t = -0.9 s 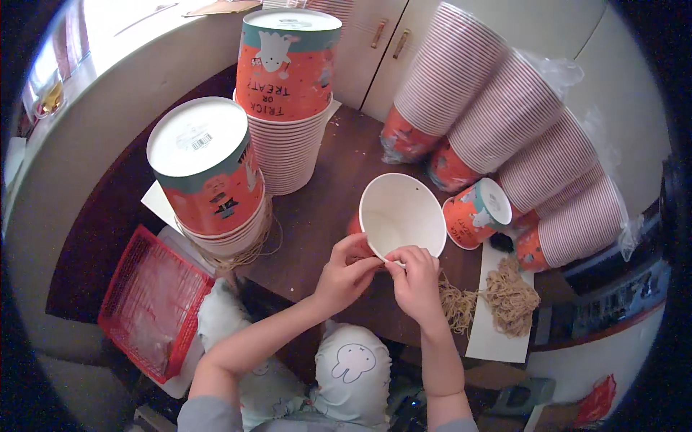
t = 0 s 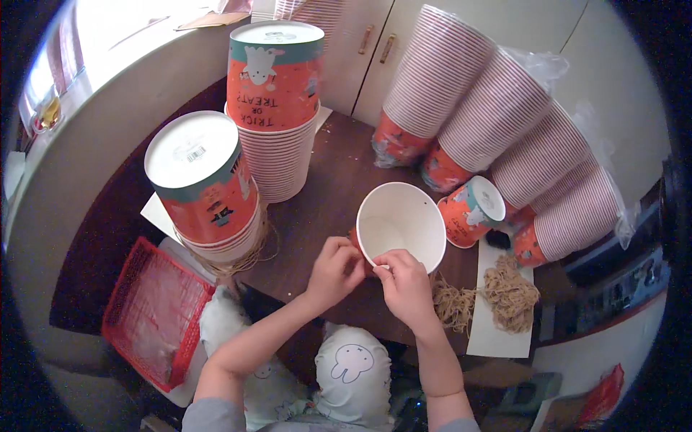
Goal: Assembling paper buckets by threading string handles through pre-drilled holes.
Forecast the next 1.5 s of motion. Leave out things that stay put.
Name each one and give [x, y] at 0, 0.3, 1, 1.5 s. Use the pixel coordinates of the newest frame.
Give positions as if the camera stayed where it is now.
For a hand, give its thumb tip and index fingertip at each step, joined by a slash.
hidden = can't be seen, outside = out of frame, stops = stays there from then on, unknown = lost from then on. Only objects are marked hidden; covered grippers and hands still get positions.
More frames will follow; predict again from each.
orange paper bucket with white inside: [399, 229] [397, 239] [400, 241] [395, 267]
small bundle of twine: [453, 305] [453, 305] [437, 305] [474, 282]
left hand: [362, 263]/[357, 254] [331, 244]/[334, 241] [360, 253]/[362, 228] [362, 265]/[351, 257]
right hand: [377, 269]/[379, 264] [408, 270]/[407, 259] [437, 286]/[439, 279] [603, 179]/[600, 179]

